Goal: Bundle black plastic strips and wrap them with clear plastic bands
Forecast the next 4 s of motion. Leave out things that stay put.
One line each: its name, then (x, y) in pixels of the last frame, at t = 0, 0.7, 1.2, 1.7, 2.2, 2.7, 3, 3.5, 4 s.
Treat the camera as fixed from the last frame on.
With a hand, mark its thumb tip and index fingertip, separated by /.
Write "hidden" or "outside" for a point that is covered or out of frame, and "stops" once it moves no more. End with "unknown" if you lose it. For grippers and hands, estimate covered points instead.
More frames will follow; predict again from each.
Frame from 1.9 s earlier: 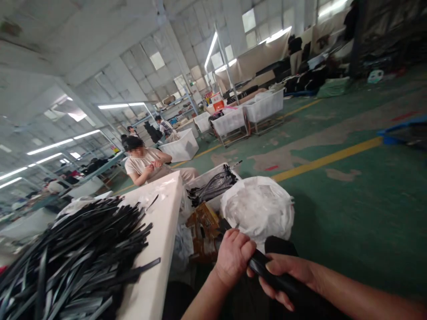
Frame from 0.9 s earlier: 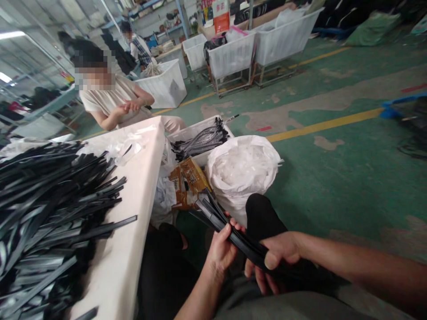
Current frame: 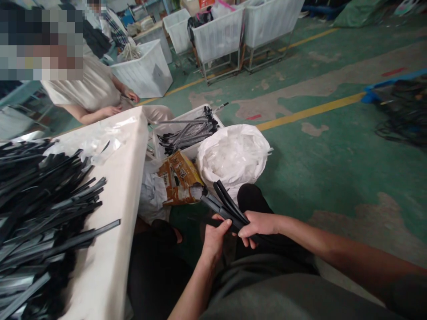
bundle of black plastic strips: (239, 222) (266, 205) (266, 196) (265, 197) (268, 199) (269, 198) (271, 197) (285, 201) (290, 200)
clear plastic band: hidden hidden hidden hidden hidden (217, 177) (226, 182) (222, 151) (221, 138)
left hand: (230, 219)/(226, 222) (237, 212)/(244, 209) (230, 184)/(239, 189) (204, 168)/(208, 178) (210, 167)/(210, 172) (220, 182)/(218, 183) (230, 189)/(227, 188) (218, 147)/(221, 152) (221, 135)/(220, 134)
right hand: (241, 236)/(238, 237) (258, 213)/(259, 217) (256, 205)/(261, 212) (259, 201)/(263, 208) (262, 200)/(263, 208) (262, 199)/(261, 203) (264, 198)/(265, 207) (274, 200)/(273, 213) (278, 201)/(276, 215)

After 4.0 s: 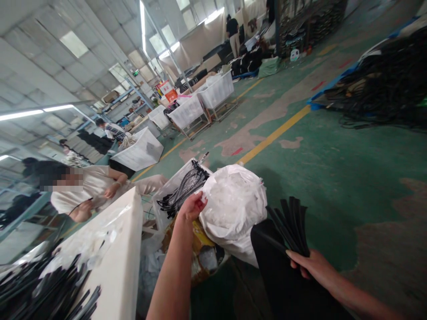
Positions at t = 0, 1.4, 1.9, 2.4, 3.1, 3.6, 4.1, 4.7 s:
bundle of black plastic strips: (298, 242) (303, 245) (280, 249) (234, 264) (242, 272) (230, 296) (226, 277) (233, 276)
clear plastic band: (203, 197) (215, 219) (145, 272) outside (172, 302) (162, 310) (163, 303) (174, 304)
left hand: (202, 194)/(200, 194) (214, 213)/(216, 214) (147, 279)/(145, 261) (235, 312)/(236, 281) (168, 293)/(177, 288) (160, 300)/(169, 302) (162, 300)/(169, 298) (175, 292)/(177, 292)
right hand: (285, 248)/(295, 268) (290, 249)/(297, 267) (270, 264)/(284, 286) (222, 286)/(240, 294) (230, 294)/(241, 295) outside (219, 301)/(230, 306) (225, 288)/(232, 290)

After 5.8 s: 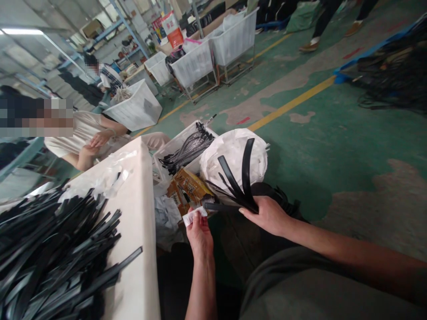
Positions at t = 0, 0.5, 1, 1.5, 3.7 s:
bundle of black plastic strips: (249, 203) (245, 205) (269, 221) (272, 228) (258, 197)
clear plastic band: (194, 215) (198, 217) (213, 235) (215, 235) (228, 224)
left hand: (196, 212)/(191, 209) (199, 212)/(196, 211) (221, 234)/(217, 234) (231, 237)/(230, 236) (221, 224)/(220, 226)
right hand: (242, 208)/(242, 208) (241, 211)/(240, 207) (268, 233)/(269, 234) (269, 238)/(271, 238) (249, 212)/(256, 222)

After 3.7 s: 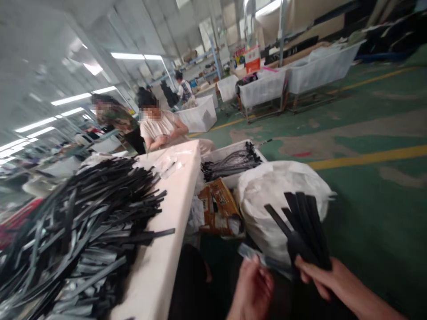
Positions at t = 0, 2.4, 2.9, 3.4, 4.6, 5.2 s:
bundle of black plastic strips: (312, 249) hidden outside (389, 300) (357, 254) (279, 231)
clear plastic band: hidden hidden hidden hidden (233, 204) (265, 262)
left hand: (254, 254)/(251, 255) (256, 204)/(256, 209) (297, 210)/(291, 202) (290, 199)/(289, 202) (228, 216)/(228, 215) (270, 269)/(266, 260)

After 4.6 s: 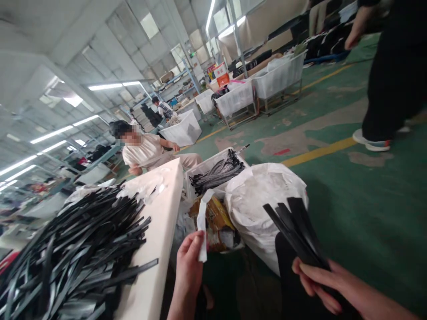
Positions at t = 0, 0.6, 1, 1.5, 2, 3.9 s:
bundle of black plastic strips: (307, 249) (246, 240) (242, 252) (256, 283) (252, 278) (286, 290)
clear plastic band: (202, 222) (238, 274) (212, 259) (201, 250) (204, 250) (215, 292)
left hand: (196, 236)/(199, 234) (242, 281)/(241, 272) (213, 258)/(215, 262) (199, 246)/(202, 246) (203, 249)/(207, 250) (234, 298)/(240, 304)
right hand: (290, 261)/(285, 270) (239, 262)/(244, 268) (238, 254)/(248, 283) (243, 298)/outside (240, 287)/(259, 314) (275, 317)/outside

